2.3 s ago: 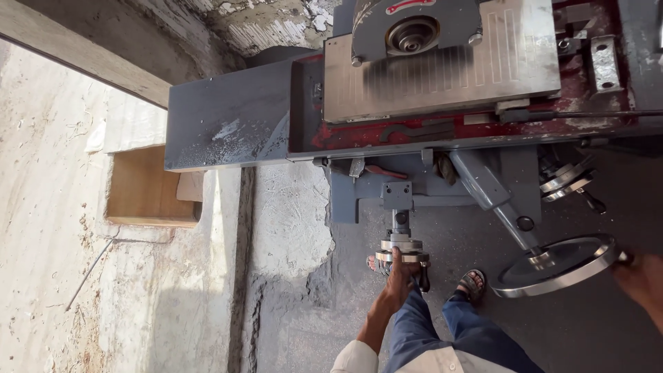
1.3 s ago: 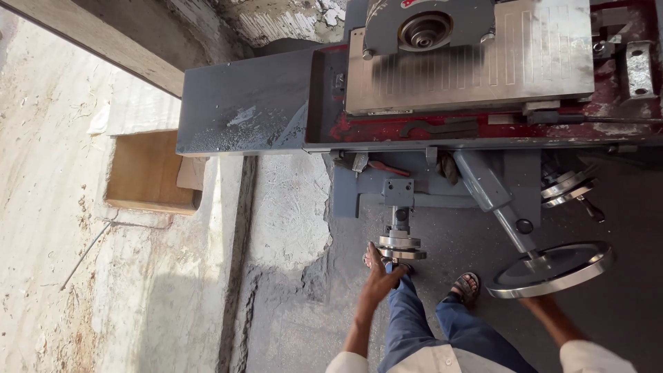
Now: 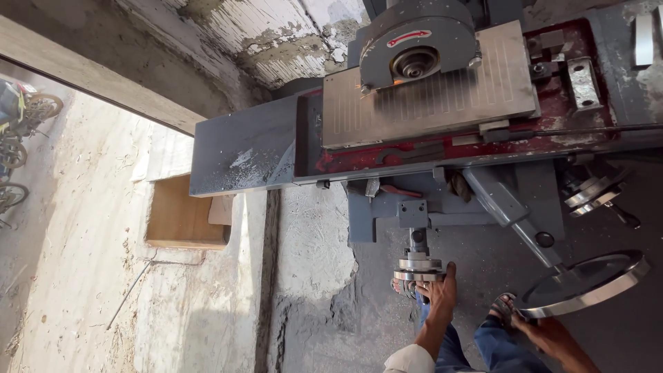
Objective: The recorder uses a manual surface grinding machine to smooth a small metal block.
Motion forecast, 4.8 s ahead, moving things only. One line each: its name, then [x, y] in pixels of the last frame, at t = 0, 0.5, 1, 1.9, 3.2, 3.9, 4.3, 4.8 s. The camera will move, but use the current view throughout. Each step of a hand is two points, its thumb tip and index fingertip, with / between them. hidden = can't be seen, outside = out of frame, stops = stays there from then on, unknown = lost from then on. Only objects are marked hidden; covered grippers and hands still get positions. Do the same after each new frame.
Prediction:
left hand: [457, 267]/[440, 267] [449, 268]/[428, 275] [420, 270]/[441, 279] [373, 269]/[379, 265] [453, 282]/[410, 273] [437, 269]/[435, 276] [429, 290]/[427, 288] [438, 290]/[396, 267]
right hand: [520, 324]/[532, 340] [542, 307]/[549, 307] [549, 299]/[558, 301] [584, 309]/[604, 319] [517, 319]/[524, 323] [522, 314]/[528, 309] [538, 313]/[545, 312] [527, 322]/[540, 336]

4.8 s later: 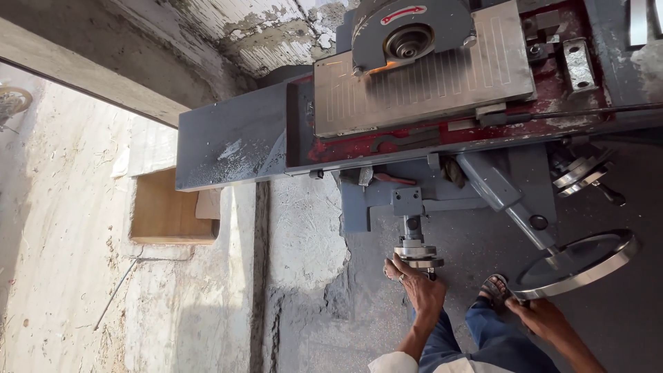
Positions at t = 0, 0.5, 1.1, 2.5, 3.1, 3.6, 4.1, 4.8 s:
large chrome-rimmed handwheel: [572, 265] [561, 262] [554, 266] [556, 261] [555, 268] [576, 268] [570, 268] [560, 269]
small chrome cross-feed handwheel: [417, 260] [408, 258] [402, 263] [406, 256] [403, 264] [419, 261] [406, 260] [407, 264]
left hand: [432, 276]/[390, 255] [406, 274]/[386, 261] [443, 263]/[418, 261] [406, 275]/[378, 263] [423, 259]/[439, 274] [390, 262]/[406, 275] [400, 269]/[394, 265] [393, 264]/[432, 271]
right hand: [518, 302]/[531, 315] [601, 274]/[609, 284] [505, 308]/[516, 313] [526, 286]/[530, 295] [569, 270]/[574, 268] [542, 289]/[547, 294] unknown

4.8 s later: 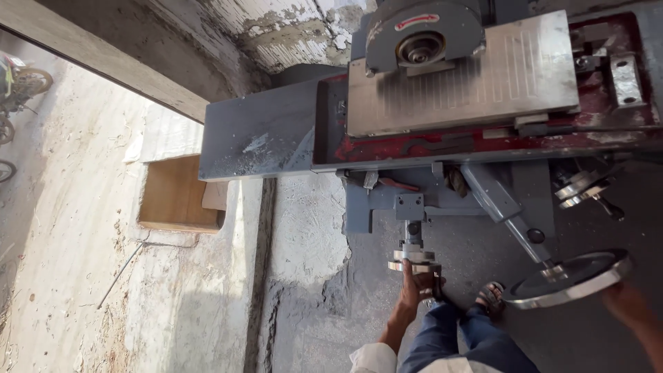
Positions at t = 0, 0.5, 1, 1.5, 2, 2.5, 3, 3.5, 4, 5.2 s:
large chrome-rimmed handwheel: [567, 279] [591, 282] [584, 282] [538, 276] [528, 278] [528, 278] [528, 278] [528, 278] [528, 278] [555, 285]
small chrome cross-feed handwheel: [414, 265] [427, 265] [422, 271] [398, 261] [398, 259] [398, 259] [398, 259] [398, 259] [398, 259] [413, 265]
small chrome height-feed handwheel: [583, 190] [583, 190] [583, 190] [583, 190] [558, 177] [561, 170] [562, 167] [563, 171] [560, 173] [585, 185]
left hand: [401, 265]/[439, 274] [397, 261]/[409, 276] [392, 264]/[396, 267] [373, 241]/[370, 241] [378, 228]/[373, 232] [379, 228]/[376, 233] [378, 229]/[375, 233] [378, 229]/[377, 234] [378, 229]/[376, 235] [431, 282]/[425, 272]
right hand: [593, 276]/[595, 273] [550, 306]/[559, 303] [650, 272]/[650, 283] [612, 270]/[613, 294] [547, 204]/[578, 168] [543, 204]/[559, 175] [530, 204]/[574, 170] [540, 204]/[567, 176] [542, 206]/[568, 179] [524, 313]/[525, 306]

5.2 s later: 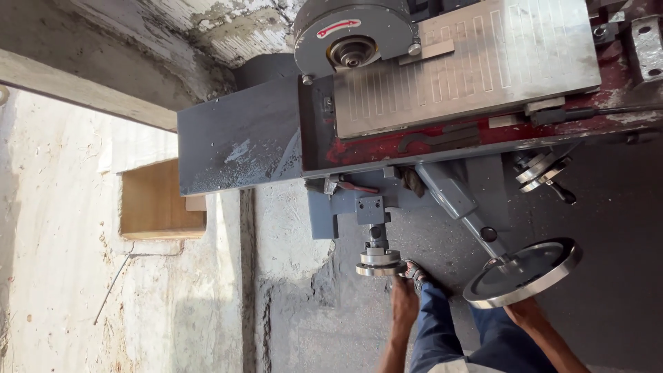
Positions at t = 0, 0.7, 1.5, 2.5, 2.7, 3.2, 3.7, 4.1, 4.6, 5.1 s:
large chrome-rimmed handwheel: [522, 273] [521, 272] [514, 271] [516, 278] [516, 271] [518, 264] [545, 268] [538, 273] [532, 258] [540, 264]
small chrome cross-feed handwheel: [381, 266] [380, 266] [376, 257] [376, 255] [377, 253] [374, 262] [392, 261] [385, 261] [378, 258] [386, 255]
left hand: [402, 279]/[396, 269] [391, 282]/[397, 281] [391, 266]/[392, 259] [388, 261]/[386, 253] [364, 268]/[370, 265] [397, 266]/[401, 267] [416, 271]/[421, 268] [412, 266]/[417, 271] [356, 254]/[375, 268] [364, 259]/[367, 256]
right hand: [497, 297]/[499, 289] [584, 257]/[585, 266] [567, 273]/[558, 292] [550, 261]/[553, 293] [557, 254]/[561, 284] [558, 253]/[562, 258] [470, 295]/[485, 292] [550, 287]/[554, 298] [579, 280]/[566, 296] [561, 268]/[566, 267]

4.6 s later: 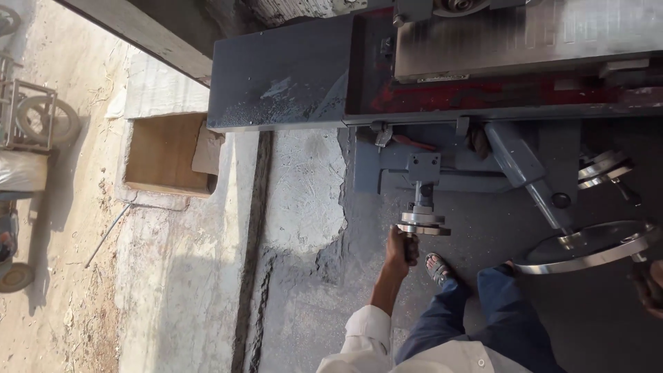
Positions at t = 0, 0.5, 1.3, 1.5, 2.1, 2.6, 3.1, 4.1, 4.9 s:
large chrome-rimmed handwheel: [586, 247] [593, 252] [587, 261] [588, 260] [587, 255] [594, 260] [582, 260] [584, 259] [569, 254]
small chrome cross-feed handwheel: [423, 227] [428, 228] [427, 233] [427, 233] [430, 232] [435, 235] [428, 235] [427, 238] [418, 234]
left hand: [393, 225]/[413, 240] [401, 231]/[401, 230] [465, 232]/[454, 239] [467, 233]/[457, 241] [404, 225]/[454, 238] [395, 222]/[431, 243] [419, 243]/[400, 233] [429, 270]/[393, 246] [456, 233]/[433, 235]
right hand: [618, 282]/[598, 297] [603, 267]/[604, 268] [608, 268]/[605, 259] [545, 283]/[547, 275] [586, 265]/[586, 258] [539, 285]/[540, 301] [601, 263]/[600, 259] [575, 293]/[564, 306] [591, 255]/[592, 254]

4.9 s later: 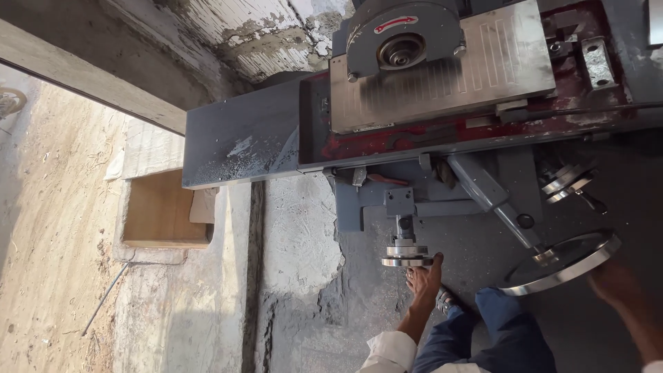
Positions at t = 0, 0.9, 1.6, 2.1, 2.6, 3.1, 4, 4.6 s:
left hand: [442, 255]/[423, 259] [406, 257]/[444, 268] [378, 269]/[381, 261] [399, 273]/[398, 264] [406, 272]/[390, 260] [448, 254]/[437, 259] [397, 257]/[435, 268] [405, 260]/[441, 272]

